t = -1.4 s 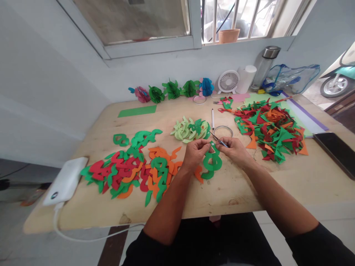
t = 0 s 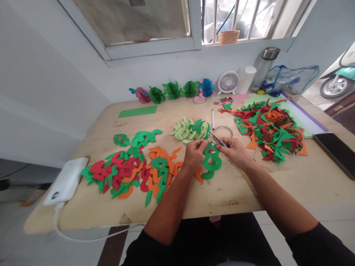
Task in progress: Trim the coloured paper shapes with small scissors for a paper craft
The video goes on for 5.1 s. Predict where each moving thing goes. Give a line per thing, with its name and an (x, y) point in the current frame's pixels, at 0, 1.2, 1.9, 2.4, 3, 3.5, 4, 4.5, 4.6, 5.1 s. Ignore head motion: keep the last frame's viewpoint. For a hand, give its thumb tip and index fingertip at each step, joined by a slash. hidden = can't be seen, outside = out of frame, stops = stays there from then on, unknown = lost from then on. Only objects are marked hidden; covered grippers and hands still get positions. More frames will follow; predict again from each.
small blue-handled scissors: (220, 141) (219, 142) (218, 143) (219, 143) (218, 142) (221, 141) (225, 138) (229, 137) stops
green curvy paper shape: (210, 154) (213, 156) (212, 158) (213, 159) (214, 157) (216, 154) (219, 150) (220, 147) (220, 147) (217, 146)
left hand: (210, 141)/(212, 148) (213, 143)/(211, 148) (212, 142)/(210, 148) (215, 145)/(213, 150) (214, 142)/(213, 147) (218, 145)/(215, 143) (228, 158)/(220, 140) (227, 158)/(218, 135) (227, 159)/(218, 135) (220, 157)/(218, 135)
right hand: (215, 146)/(218, 150) (213, 145)/(218, 151) (213, 148)/(216, 152) (214, 147)/(216, 151) (214, 148)/(217, 151) (218, 144)/(219, 149) (223, 141)/(223, 144) (224, 138)/(224, 142) stops

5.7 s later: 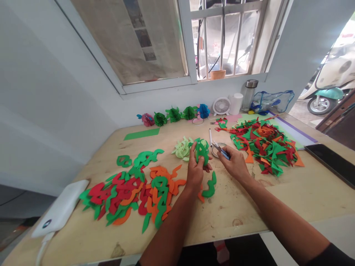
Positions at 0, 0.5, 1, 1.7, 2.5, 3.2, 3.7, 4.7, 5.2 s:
small blue-handled scissors: (221, 151) (218, 155) (215, 158) (213, 161) (218, 157) (225, 155) (227, 155) hidden hidden
green curvy paper shape: (201, 152) (200, 153) (194, 154) (194, 156) (191, 154) (195, 154) (196, 154) (204, 158) (205, 158)
left hand: (205, 155)/(198, 145) (207, 158)/(205, 153) (202, 154)/(202, 153) (203, 156)/(202, 155) (200, 153)/(198, 154) (203, 154)/(201, 154) (205, 156)/(204, 154) (211, 159)/(213, 158) (212, 161)/(211, 157)
right hand: (218, 154)/(219, 156) (217, 158)/(217, 160) (217, 161)/(216, 162) (216, 163)/(216, 165) (221, 159)/(220, 159) (226, 159)/(228, 158) (227, 158)/(231, 158) (213, 157)/(218, 160) (215, 157)/(218, 160)

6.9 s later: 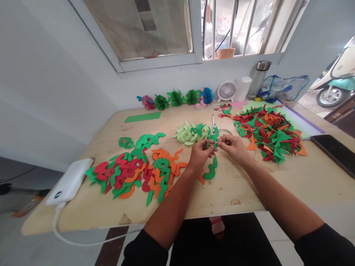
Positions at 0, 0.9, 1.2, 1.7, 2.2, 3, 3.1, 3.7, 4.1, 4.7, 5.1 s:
green curvy paper shape: (213, 140) (214, 139) (213, 139) (213, 138) (216, 139) (215, 141) (214, 141) (218, 150) (218, 150) (198, 130) (193, 133)
left hand: (217, 146)/(214, 145) (217, 144)/(214, 147) (215, 145)/(214, 148) (215, 145)/(213, 147) (216, 146)/(215, 148) (215, 143)/(214, 145) (214, 143)/(212, 145) (222, 149)/(219, 152) (223, 150)/(219, 155) (202, 133)/(201, 139) (194, 146)/(193, 145)
right hand: (217, 142)/(219, 147) (217, 145)/(219, 148) (217, 146)/(219, 149) (218, 144)/(222, 149) (216, 144)/(224, 148) (216, 144)/(220, 149) (216, 144)/(219, 148) (220, 139)/(223, 144) (222, 137)/(222, 143) (229, 131)/(225, 135) (229, 132)/(225, 136)

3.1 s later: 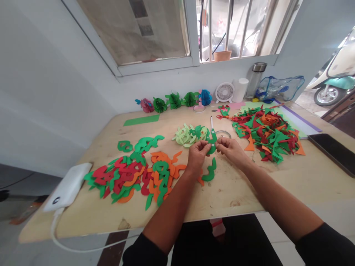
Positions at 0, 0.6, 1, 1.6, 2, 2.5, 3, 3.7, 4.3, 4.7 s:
green curvy paper shape: (212, 143) (216, 152) (217, 152) (196, 132) (191, 134) stops
orange curvy paper shape: (201, 180) (201, 180) (201, 180) (201, 180) (201, 180) (201, 180) (207, 169) (211, 148) (212, 149) (216, 155)
left hand: (212, 144)/(211, 146) (220, 151)/(218, 153) (221, 151)/(217, 156) (200, 135)/(199, 141) (193, 148)/(192, 147) (199, 165)/(198, 165) (205, 158)/(202, 159) (201, 140)/(195, 136) (206, 149)/(199, 145) (208, 153)/(203, 148)
right hand: (215, 145)/(217, 150) (218, 140)/(222, 145) (220, 138)/(220, 144) (226, 132)/(223, 136) (227, 133)/(223, 137) (226, 135)/(223, 137) (220, 142)/(217, 144) (213, 153)/(212, 156) (216, 145)/(217, 148) (216, 145)/(218, 148)

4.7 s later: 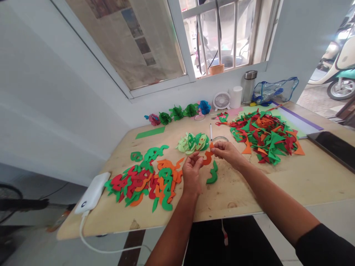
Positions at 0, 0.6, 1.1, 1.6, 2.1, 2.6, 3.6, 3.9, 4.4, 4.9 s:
orange curvy paper shape: (207, 158) (208, 149) (209, 149) (214, 150) (220, 149) (222, 150) stops
left hand: (203, 158)/(200, 153) (211, 147)/(210, 149) (212, 147)/(210, 147) (216, 149)/(216, 151) (219, 154)/(220, 157) (221, 155)/(223, 158) stops
right hand: (210, 150)/(213, 153) (221, 139)/(221, 144) (230, 143)/(229, 145) (228, 145)/(228, 147) (226, 148)/(227, 149) (226, 148)/(227, 149) (225, 146)/(224, 144) (225, 146)/(224, 145) (223, 144)/(223, 145) (223, 140)/(224, 142)

